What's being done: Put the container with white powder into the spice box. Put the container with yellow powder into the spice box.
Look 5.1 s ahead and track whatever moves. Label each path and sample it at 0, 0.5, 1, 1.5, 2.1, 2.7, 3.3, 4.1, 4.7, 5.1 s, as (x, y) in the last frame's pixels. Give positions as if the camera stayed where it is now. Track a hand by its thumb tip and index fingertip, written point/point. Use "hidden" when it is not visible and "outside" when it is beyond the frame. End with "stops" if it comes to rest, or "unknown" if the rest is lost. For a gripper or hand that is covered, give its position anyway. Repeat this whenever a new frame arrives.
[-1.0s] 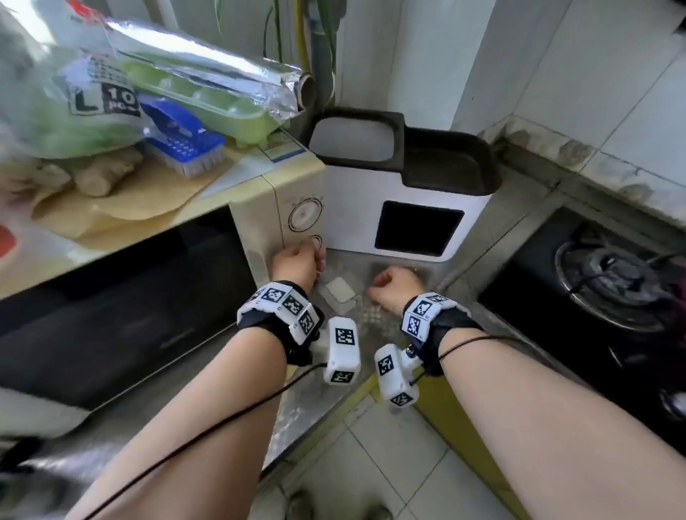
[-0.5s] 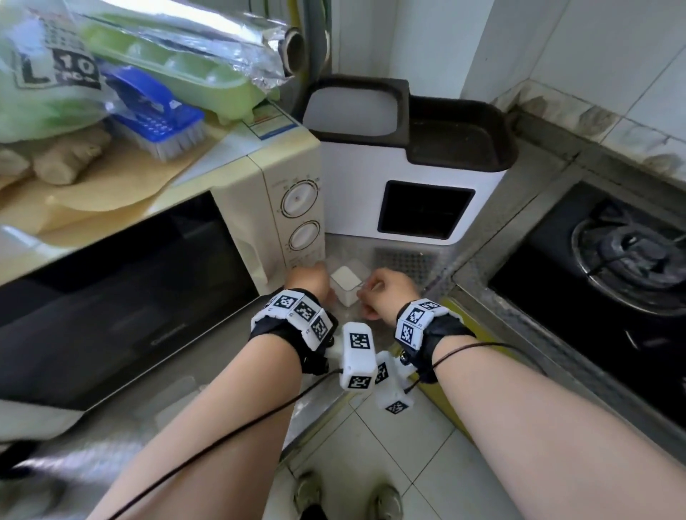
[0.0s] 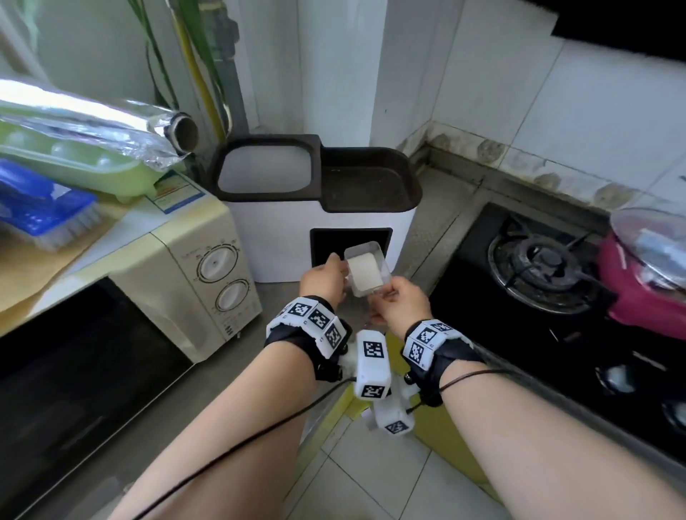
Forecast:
clear container with white powder: (366, 270) (369, 246) (365, 238) stops
clear container with yellow powder: hidden hidden hidden hidden (211, 435) (293, 335) (337, 260) (325, 248) stops
left hand: (337, 254)/(355, 265) (337, 230)/(351, 238) (307, 244)/(324, 251) (221, 337)/(233, 333) (161, 426)/(181, 423) (250, 335)/(257, 330) (300, 284)/(306, 287) (285, 294)/(291, 297) (262, 309)/(270, 308) (216, 338)/(226, 345)
right hand: (365, 299)/(374, 299) (367, 263)/(372, 262) (362, 266)/(374, 247) (276, 378)/(273, 363) (239, 444)/(250, 429) (318, 346)/(321, 347) (343, 283)/(349, 287) (325, 262)/(333, 261) (325, 269)/(340, 243) (273, 347)/(267, 343)

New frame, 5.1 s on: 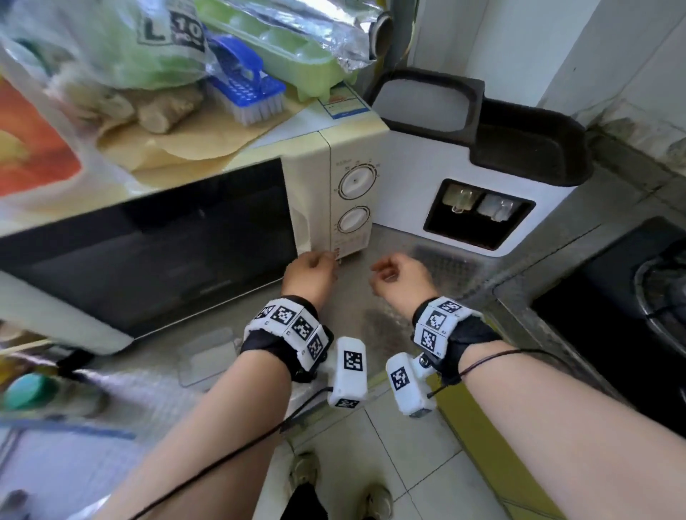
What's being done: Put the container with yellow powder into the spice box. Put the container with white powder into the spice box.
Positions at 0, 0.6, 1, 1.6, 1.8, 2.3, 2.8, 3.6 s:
clear container with white powder: (208, 359) (208, 359) (208, 364) (292, 321) (315, 313) (433, 270) (451, 237) (446, 217)
left hand: (331, 252)/(339, 260) (177, 327)/(186, 319) (160, 363)/(164, 351) (243, 305)/(250, 300) (272, 289)/(279, 282) (379, 254)/(382, 262) (408, 237)/(413, 241) (405, 227)/(406, 235)
right hand: (373, 281)/(371, 274) (264, 367)/(262, 332) (247, 353)/(235, 322) (326, 321)/(318, 312) (348, 318)/(338, 313) (449, 293)/(446, 291) (444, 262)/(446, 258) (435, 239)/(445, 226)

